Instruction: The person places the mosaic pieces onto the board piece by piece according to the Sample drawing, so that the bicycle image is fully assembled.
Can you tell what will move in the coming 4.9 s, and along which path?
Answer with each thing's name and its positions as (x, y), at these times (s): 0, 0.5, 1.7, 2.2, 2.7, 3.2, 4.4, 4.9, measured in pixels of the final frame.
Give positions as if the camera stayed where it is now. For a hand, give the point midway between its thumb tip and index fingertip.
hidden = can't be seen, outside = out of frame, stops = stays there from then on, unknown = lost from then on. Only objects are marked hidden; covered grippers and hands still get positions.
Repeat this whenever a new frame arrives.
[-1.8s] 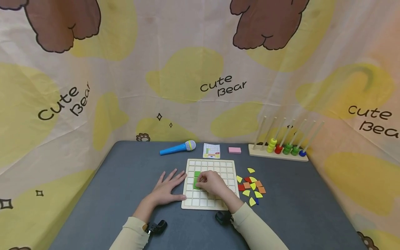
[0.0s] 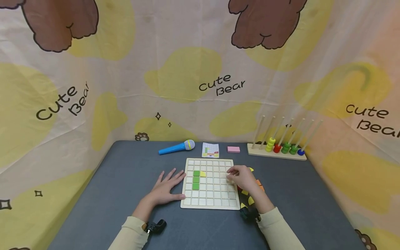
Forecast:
yellow quarter-circle mosaic piece: hidden (237, 178) (235, 172) (229, 170) (220, 174) (209, 177) (188, 192) (187, 194)
right hand: (225, 176) (235, 177) (233, 174) (225, 172) (216, 176) (206, 178) (187, 191) (186, 193)

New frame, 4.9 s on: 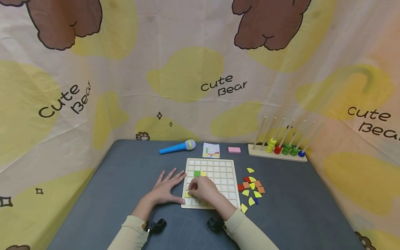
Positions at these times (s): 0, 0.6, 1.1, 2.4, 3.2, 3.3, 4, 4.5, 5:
yellow quarter-circle mosaic piece: (244, 208) (244, 208) (244, 208) (244, 208) (242, 205) (243, 205) (241, 188) (230, 181) (221, 176)
right hand: (186, 193) (194, 187) (210, 184) (238, 201) (240, 208) (239, 207) (236, 191) (227, 182) (216, 178)

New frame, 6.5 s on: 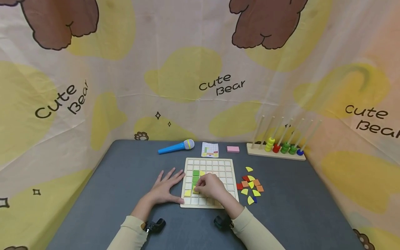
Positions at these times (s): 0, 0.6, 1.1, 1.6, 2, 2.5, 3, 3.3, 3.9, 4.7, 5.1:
yellow quarter-circle mosaic piece: (249, 169) (249, 169) (249, 169) (249, 169) (249, 169) hidden hidden hidden (248, 171) (238, 166) (231, 167)
right hand: (193, 190) (192, 193) (193, 192) (206, 181) (216, 176) (230, 166) (240, 164) (244, 165) (245, 170) (234, 166) (227, 167)

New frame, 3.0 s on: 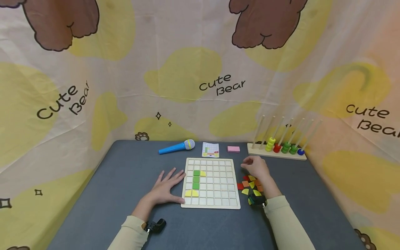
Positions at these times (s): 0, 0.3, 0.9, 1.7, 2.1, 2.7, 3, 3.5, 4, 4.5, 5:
yellow quarter-circle mosaic piece: hidden hidden (249, 171) (238, 166) (232, 167) (222, 171) (216, 171) (206, 181) (198, 191) (192, 198) (188, 200)
right hand: (241, 164) (245, 165) (246, 170) (235, 166) (228, 167) (218, 171) (212, 172) (202, 182) (194, 191) (189, 197) (185, 200)

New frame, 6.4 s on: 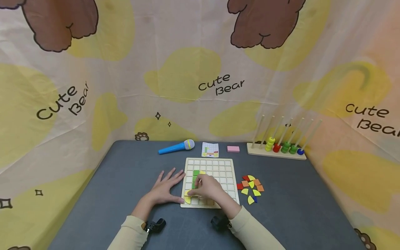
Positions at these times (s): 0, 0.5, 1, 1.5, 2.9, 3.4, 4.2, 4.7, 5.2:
yellow quarter-circle mosaic piece: (252, 177) (252, 177) (252, 177) hidden (251, 178) (246, 172) (228, 173) (214, 181) (199, 194)
right hand: (190, 191) (205, 177) (219, 173) (231, 172) (249, 180) (242, 173) (225, 172) (212, 181) (198, 192)

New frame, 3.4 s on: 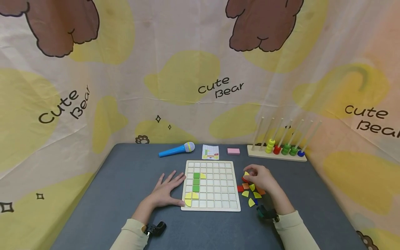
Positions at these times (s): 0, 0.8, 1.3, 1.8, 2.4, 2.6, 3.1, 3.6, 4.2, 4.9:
yellow quarter-circle mosaic piece: (246, 174) (228, 175) (214, 184) (199, 196) (196, 203) stops
right hand: (242, 175) (225, 174) (212, 184) (199, 195) (194, 201) (193, 201) (193, 202) (199, 193) (215, 185) (231, 181)

